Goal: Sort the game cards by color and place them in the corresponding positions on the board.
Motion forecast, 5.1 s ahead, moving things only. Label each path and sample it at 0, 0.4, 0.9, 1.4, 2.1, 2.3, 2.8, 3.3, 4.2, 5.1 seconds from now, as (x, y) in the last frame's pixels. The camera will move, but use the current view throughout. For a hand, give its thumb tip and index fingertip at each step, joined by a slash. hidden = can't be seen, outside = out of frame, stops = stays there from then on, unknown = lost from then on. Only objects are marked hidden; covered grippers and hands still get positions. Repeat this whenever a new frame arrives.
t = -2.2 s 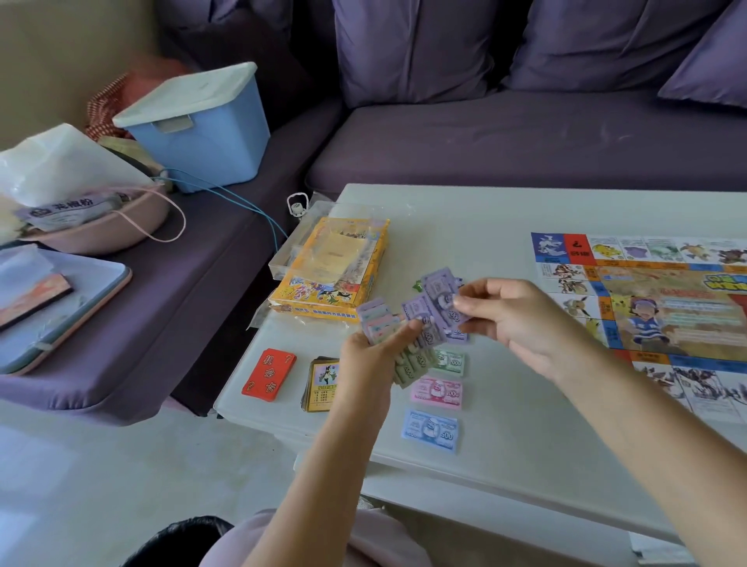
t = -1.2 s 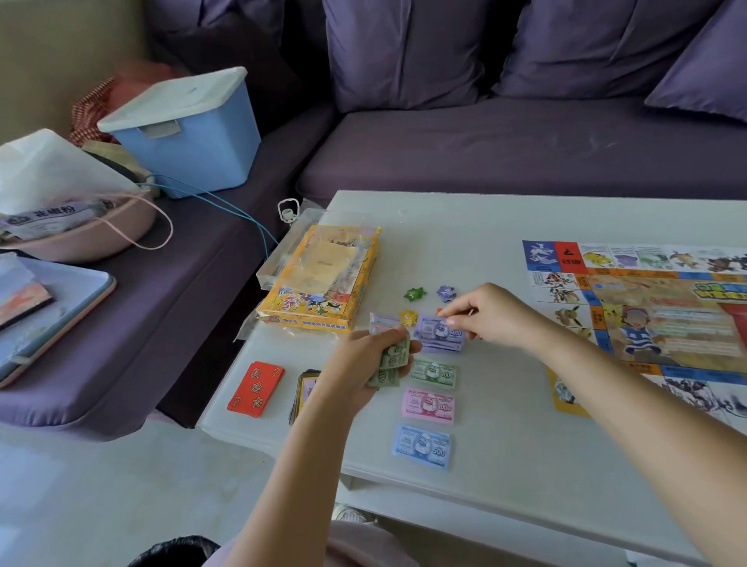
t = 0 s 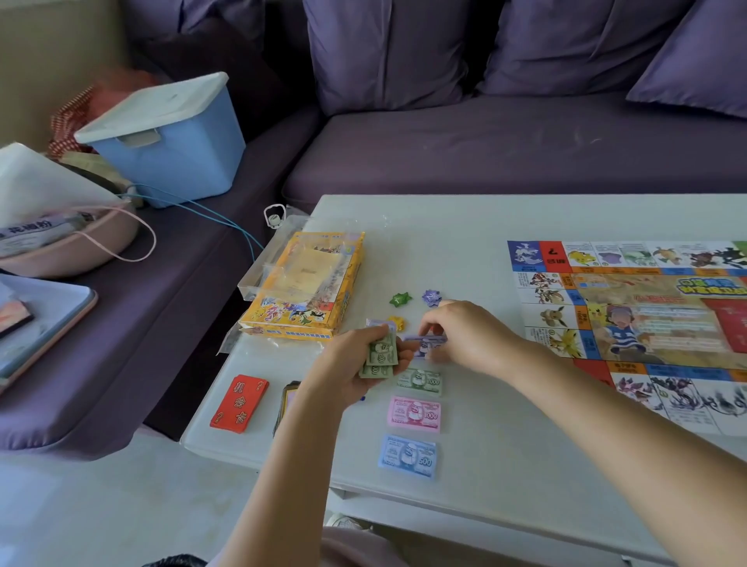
mixed stack of play money: (379, 350) (381, 336) (387, 324) (366, 326) (373, 330) (369, 333) (386, 342) (382, 342) (444, 375) (367, 355)
bunch of green play bills: (381, 354) (389, 353) (414, 331) (406, 331) (419, 330) (428, 328) (431, 342) (429, 350) (479, 396) (413, 376)
left hand: (389, 331)/(406, 343) (384, 309)/(406, 320) (394, 335)/(415, 324) (391, 334)/(399, 319) (407, 348)/(408, 329) (405, 344)/(399, 329) (414, 354)/(424, 344) (422, 356)/(422, 341) (456, 378)/(473, 390) (375, 357)/(389, 363)
right hand: (425, 351)/(417, 330) (395, 340)/(418, 335) (410, 323)/(415, 327) (410, 329)/(419, 332) (427, 334)/(430, 333) (440, 330)/(440, 330) (442, 338)/(440, 339) (439, 348)/(434, 349) (494, 404)/(497, 398) (419, 370)/(428, 364)

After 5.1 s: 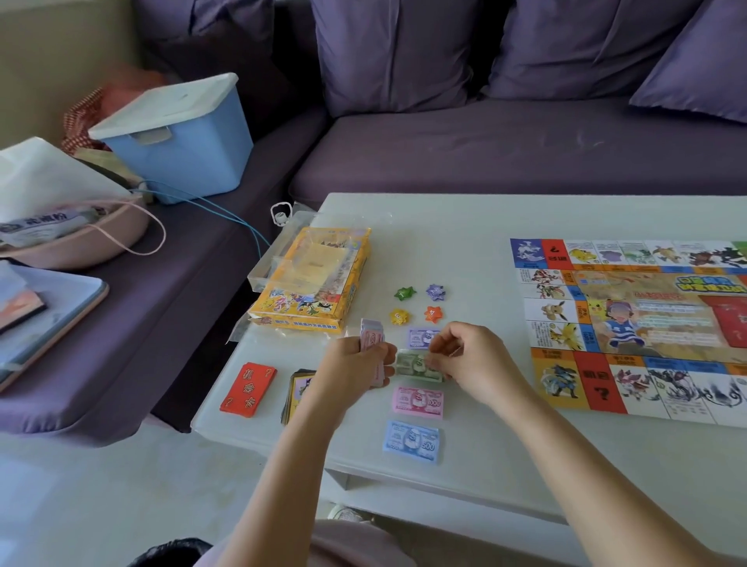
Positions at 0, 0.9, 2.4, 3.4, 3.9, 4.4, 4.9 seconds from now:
mixed stack of play money: (372, 345) (381, 345) (409, 336) (413, 342) (407, 340) (412, 347) (403, 337)
bunch of green play bills: (417, 366) (430, 369) (415, 384) stops
bunch of pink play bills: hidden hidden (455, 331) (470, 365) (445, 341) (456, 372) (448, 349)
blue play bill: hidden hidden (434, 338) (435, 386) (436, 382) (426, 404) (426, 389)
left hand: (380, 347)/(393, 353) (391, 347)/(402, 352) (419, 338)/(432, 337) (430, 367)/(434, 346) (433, 354)/(435, 346) (445, 372)/(441, 360) (444, 359)/(440, 348)
right hand: (423, 360)/(431, 354) (440, 373)/(434, 356) (456, 347)/(454, 353) (475, 348)/(471, 343) (451, 343)/(453, 349) (444, 328)/(453, 338) (450, 344)/(445, 340)

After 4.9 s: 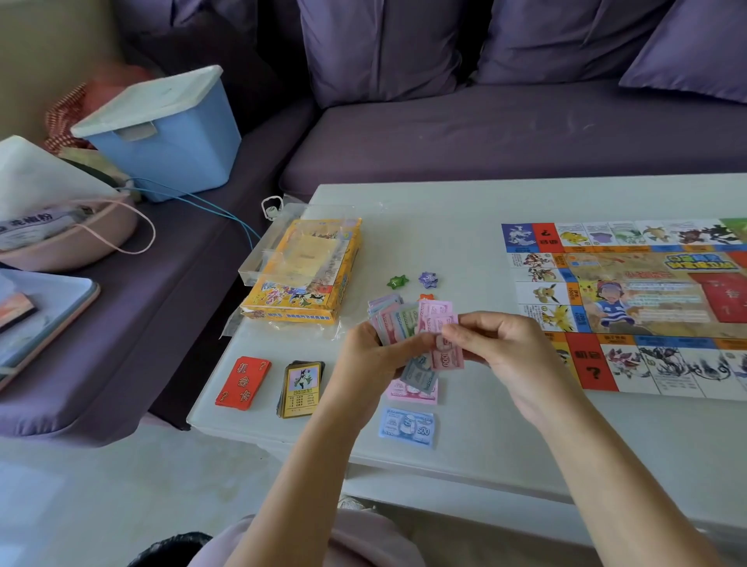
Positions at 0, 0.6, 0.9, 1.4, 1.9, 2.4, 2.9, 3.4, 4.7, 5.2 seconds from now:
mixed stack of play money: (394, 324) (347, 331) (346, 352) (353, 353) (362, 356) (366, 355) (363, 355) (362, 353) (351, 386) (347, 394)
bunch of pink play bills: (440, 333) (453, 355) (416, 386) (415, 387) (419, 388) (419, 389) (414, 388) (415, 387) hidden (421, 390)
blue play bill: (419, 374) (366, 359) (362, 386) (367, 387) (378, 388) (380, 388) (377, 387) (377, 385) (421, 396) (408, 430)
green play bill: (410, 319) (364, 326) (369, 355) (372, 357) (384, 357) (388, 358) (384, 356) (385, 355) (367, 399) (365, 410)
left hand: (436, 343)/(432, 333) (367, 336)/(367, 337) (364, 362)/(363, 365) (368, 363)/(368, 366) (378, 365)/(379, 369) (382, 365)/(381, 369) (381, 364)/(380, 368) (379, 363)/(377, 364) (364, 383)/(362, 384) (362, 396)/(360, 396)
right hand: (442, 329)/(437, 325) (443, 349)/(447, 347) (403, 377)/(415, 375) (426, 404)/(429, 368) (429, 394)/(421, 369) (417, 396)/(416, 366) (414, 391)/(413, 370) (408, 393)/(408, 369) (436, 417)/(442, 429) (423, 442)/(436, 453)

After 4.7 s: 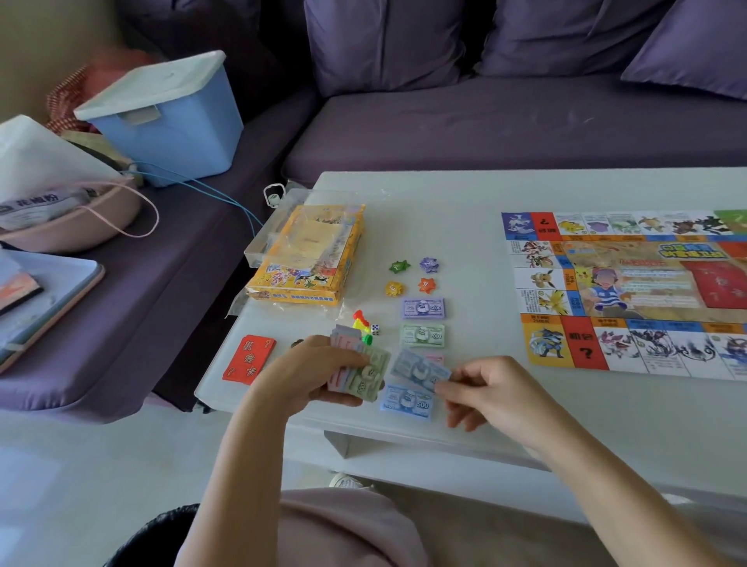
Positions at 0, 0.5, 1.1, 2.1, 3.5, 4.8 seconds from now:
mixed stack of play money: (354, 362) (350, 371) (351, 369) (375, 326) (370, 330) (354, 306)
blue play bill: (421, 372) (408, 404) (408, 404) (419, 403) stops
green play bill: (369, 375) (367, 388) (367, 388) (420, 334) (425, 337) (426, 330)
purple play bill: hidden hidden hidden (394, 319) (390, 317) (424, 301)
left hand: (367, 360)/(365, 362) (364, 372)/(362, 373) (364, 374)/(360, 373) (410, 333)/(412, 327) (382, 324)/(385, 324) (367, 297)/(363, 295)
right hand: (436, 391)/(441, 402) (422, 415)/(435, 425) (419, 422)/(440, 410) (424, 332)/(424, 333) (409, 329)/(415, 326) (426, 295)/(429, 289)

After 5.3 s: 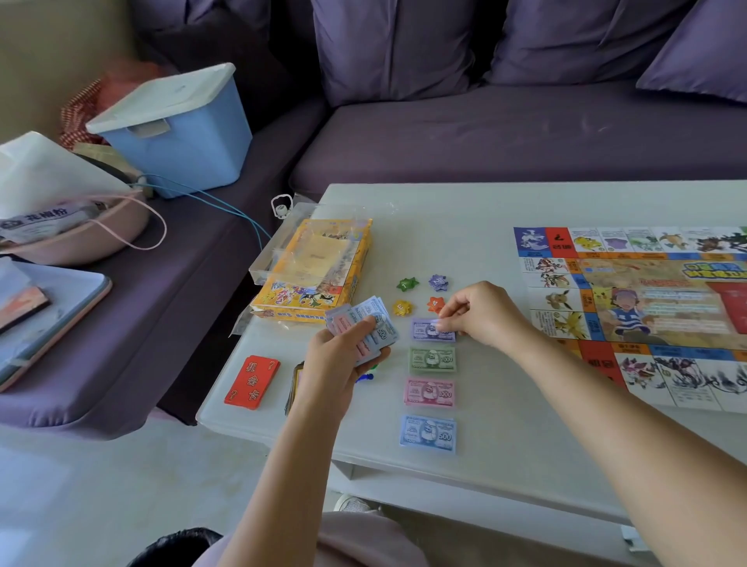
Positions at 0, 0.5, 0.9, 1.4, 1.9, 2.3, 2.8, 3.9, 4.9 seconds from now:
mixed stack of play money: (361, 330) (372, 330) (389, 334) (388, 336) (395, 341) (409, 351) (403, 346) (468, 366) (368, 393)
bunch of blue play bills: (376, 321) (394, 325) (427, 328) (439, 328) (464, 320) (457, 360) (462, 359) (520, 401) (429, 438)
bunch of pink play bills: hidden hidden hidden hidden hidden hidden (407, 342) (470, 363) (370, 389)
left hand: (374, 321)/(370, 318) (397, 325)/(392, 323) (418, 341)/(419, 330) (425, 344)/(420, 331) (420, 350)/(412, 341) (438, 371)/(433, 359) (427, 344)/(434, 354) (489, 372)/(505, 388) (383, 400)/(386, 416)
right hand: (433, 329)/(440, 321) (426, 296)/(438, 314) (430, 324)/(430, 330) (444, 323)/(436, 324) (470, 323)/(458, 320) (464, 352)/(454, 335) (472, 355)/(476, 353) (534, 404)/(537, 401) (438, 432)/(458, 420)

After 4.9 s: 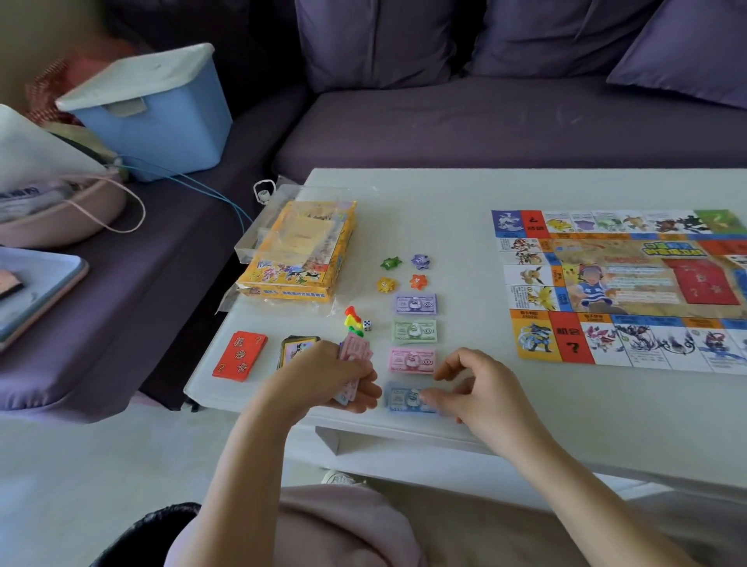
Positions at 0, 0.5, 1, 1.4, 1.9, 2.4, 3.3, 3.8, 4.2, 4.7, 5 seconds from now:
mixed stack of play money: (354, 360) (357, 359) (390, 343) (405, 354) (393, 325) (392, 312) (403, 314) (404, 312) (346, 319) (357, 337) (357, 337)
bunch of pink play bills: (356, 357) (359, 355) (397, 339) (423, 348) (449, 306) (462, 304) (451, 334) (450, 319) (425, 329) (410, 356) (409, 361)
left hand: (368, 366)/(371, 382) (371, 366)/(375, 381) (417, 365)/(405, 370) (408, 334)/(432, 353) (394, 321)/(407, 313) (406, 316)/(408, 307) (433, 326)/(430, 320) (441, 321)/(435, 314) (366, 324)/(373, 324) (373, 346)/(377, 347) (372, 347)/(375, 348)
right hand: (420, 395)/(438, 383) (409, 410)/(415, 396) (417, 340)/(420, 331) (424, 339)/(423, 326) (465, 304)/(464, 303) (470, 314)/(463, 308) (466, 325)/(467, 314) (456, 322)/(457, 320) (423, 328)/(423, 320) (405, 350)/(401, 339) (417, 359)/(413, 336)

